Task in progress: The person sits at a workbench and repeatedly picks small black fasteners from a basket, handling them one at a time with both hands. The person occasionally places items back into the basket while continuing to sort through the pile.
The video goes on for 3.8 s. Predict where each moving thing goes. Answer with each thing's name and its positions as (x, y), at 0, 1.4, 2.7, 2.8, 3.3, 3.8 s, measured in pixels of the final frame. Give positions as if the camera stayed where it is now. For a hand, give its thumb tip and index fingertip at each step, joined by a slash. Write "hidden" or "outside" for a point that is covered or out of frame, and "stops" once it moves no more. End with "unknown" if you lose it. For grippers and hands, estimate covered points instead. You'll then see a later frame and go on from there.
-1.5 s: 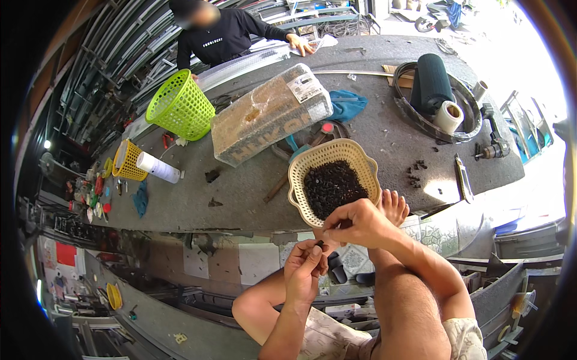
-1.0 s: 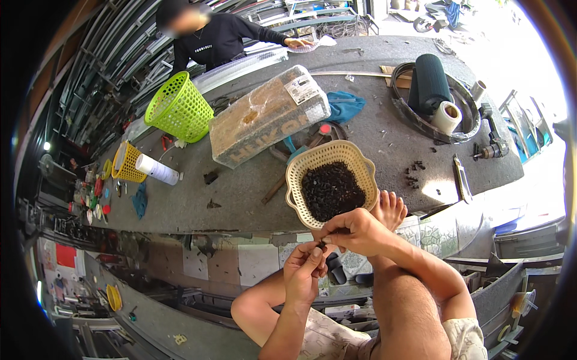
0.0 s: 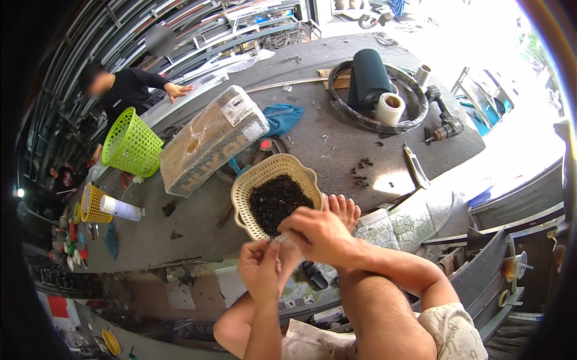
bunch of small black fasteners: (362, 172) (362, 172) hidden hidden hidden (389, 150)
left hand: (274, 242)/(269, 243) (301, 273)/(301, 270) (327, 285)/(328, 281) (328, 285)/(328, 280) (331, 285)/(331, 281) (325, 280)/(328, 277)
right hand: (291, 234)/(287, 228) (375, 167)/(386, 153) (353, 163)/(362, 161) (354, 163)/(361, 160) (352, 160)/(360, 159) (384, 134)/(384, 142)

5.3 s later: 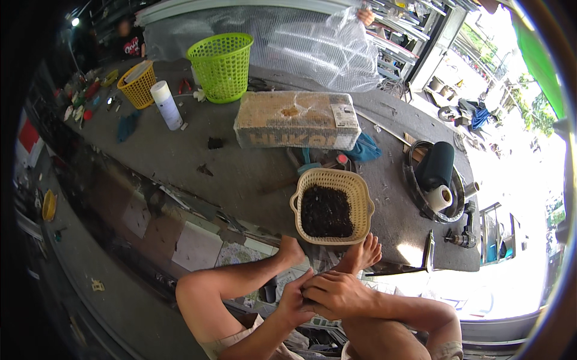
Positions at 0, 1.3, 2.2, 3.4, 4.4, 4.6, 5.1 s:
left hand: (310, 271)/(322, 278) (282, 262)/(292, 264) (305, 251)/(308, 245) (309, 271)/(309, 260) (302, 263)/(303, 259) (301, 262)/(305, 256) (300, 259)/(305, 251)
right hand: (311, 304)/(310, 295) (315, 230)/(318, 223) (325, 243)/(324, 235) (318, 264)/(316, 257) (323, 228)/(320, 222) (321, 228)/(320, 222) (327, 227)/(328, 219)

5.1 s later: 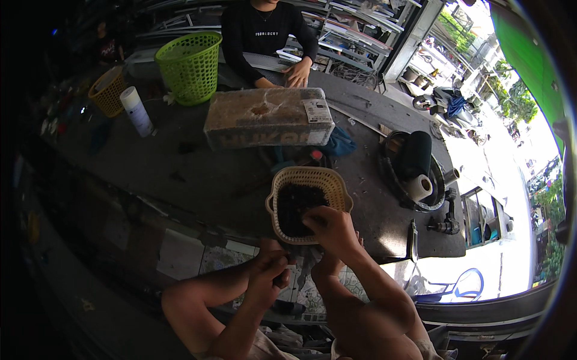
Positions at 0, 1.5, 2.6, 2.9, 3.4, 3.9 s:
small black fastener: hidden hidden hidden (301, 239) (297, 261) (302, 266)
left hand: (282, 261)/(286, 252) (296, 264)/(293, 262) (279, 259)/(291, 257) (283, 263)/(289, 255) (290, 268)/(289, 264) (302, 270)/(298, 264)
right hand: (306, 226)/(306, 218) (303, 257)/(299, 251) (308, 221)/(307, 216) (307, 239)/(307, 233) (302, 259)/(297, 254) (307, 263)/(304, 259)

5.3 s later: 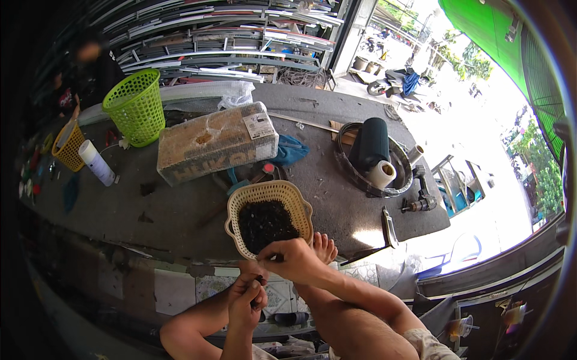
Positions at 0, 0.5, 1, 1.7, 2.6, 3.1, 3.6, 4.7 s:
left hand: (256, 283)/(256, 276) (264, 284)/(263, 277) (268, 280)/(268, 276) (279, 281)/(276, 269) (260, 280)/(265, 274) (255, 278)/(263, 276) (247, 276)/(257, 280) (249, 280)/(253, 272)
right hand: (266, 262)/(263, 256) (270, 273)/(264, 267) (277, 272)/(272, 268) (281, 274)/(276, 269) (279, 267)/(274, 259) (273, 240)/(268, 234) (267, 245)/(269, 239) (265, 272)/(262, 265)

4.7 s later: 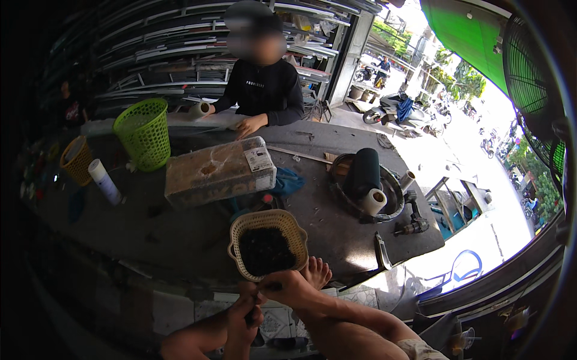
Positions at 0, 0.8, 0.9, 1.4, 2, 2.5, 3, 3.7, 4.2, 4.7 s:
left hand: (249, 299)/(253, 292) (257, 302)/(254, 294) (257, 303)/(255, 296) (260, 301)/(257, 299) (269, 301)/(267, 296) (256, 300)/(256, 301) (255, 302)/(260, 297) (256, 301)/(257, 297) (263, 301)/(264, 298) (270, 304)/(265, 304)
right hand: (264, 292)/(261, 285) (266, 294)/(258, 286) (266, 294)/(258, 286) (266, 294)/(259, 286) (272, 296)/(264, 293) (275, 266)/(272, 259) (270, 267)/(268, 263) (264, 294)/(260, 291) (269, 296)/(264, 292) (271, 296)/(268, 293)

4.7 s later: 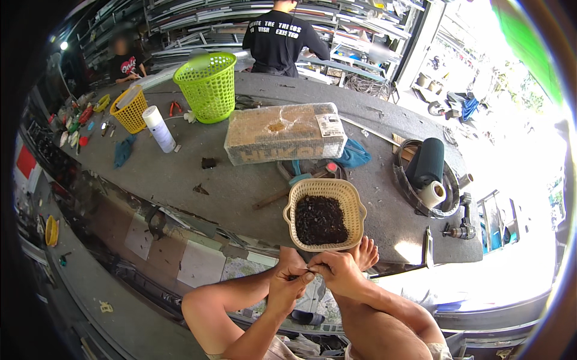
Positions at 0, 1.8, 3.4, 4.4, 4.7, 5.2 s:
bunch of small black fasteners: hidden (286, 286) hidden hidden hidden (298, 288)
left hand: (311, 276)/(306, 275) (289, 269)/(297, 262) (300, 277)/(297, 274) (306, 283)/(308, 281) (311, 280)/(312, 280) (302, 273)/(312, 272)
right hand: (315, 268)/(312, 264) (315, 243)/(315, 235) (309, 270)/(306, 266) (328, 233)/(326, 227) (320, 237)/(320, 231) (326, 229)/(327, 225)

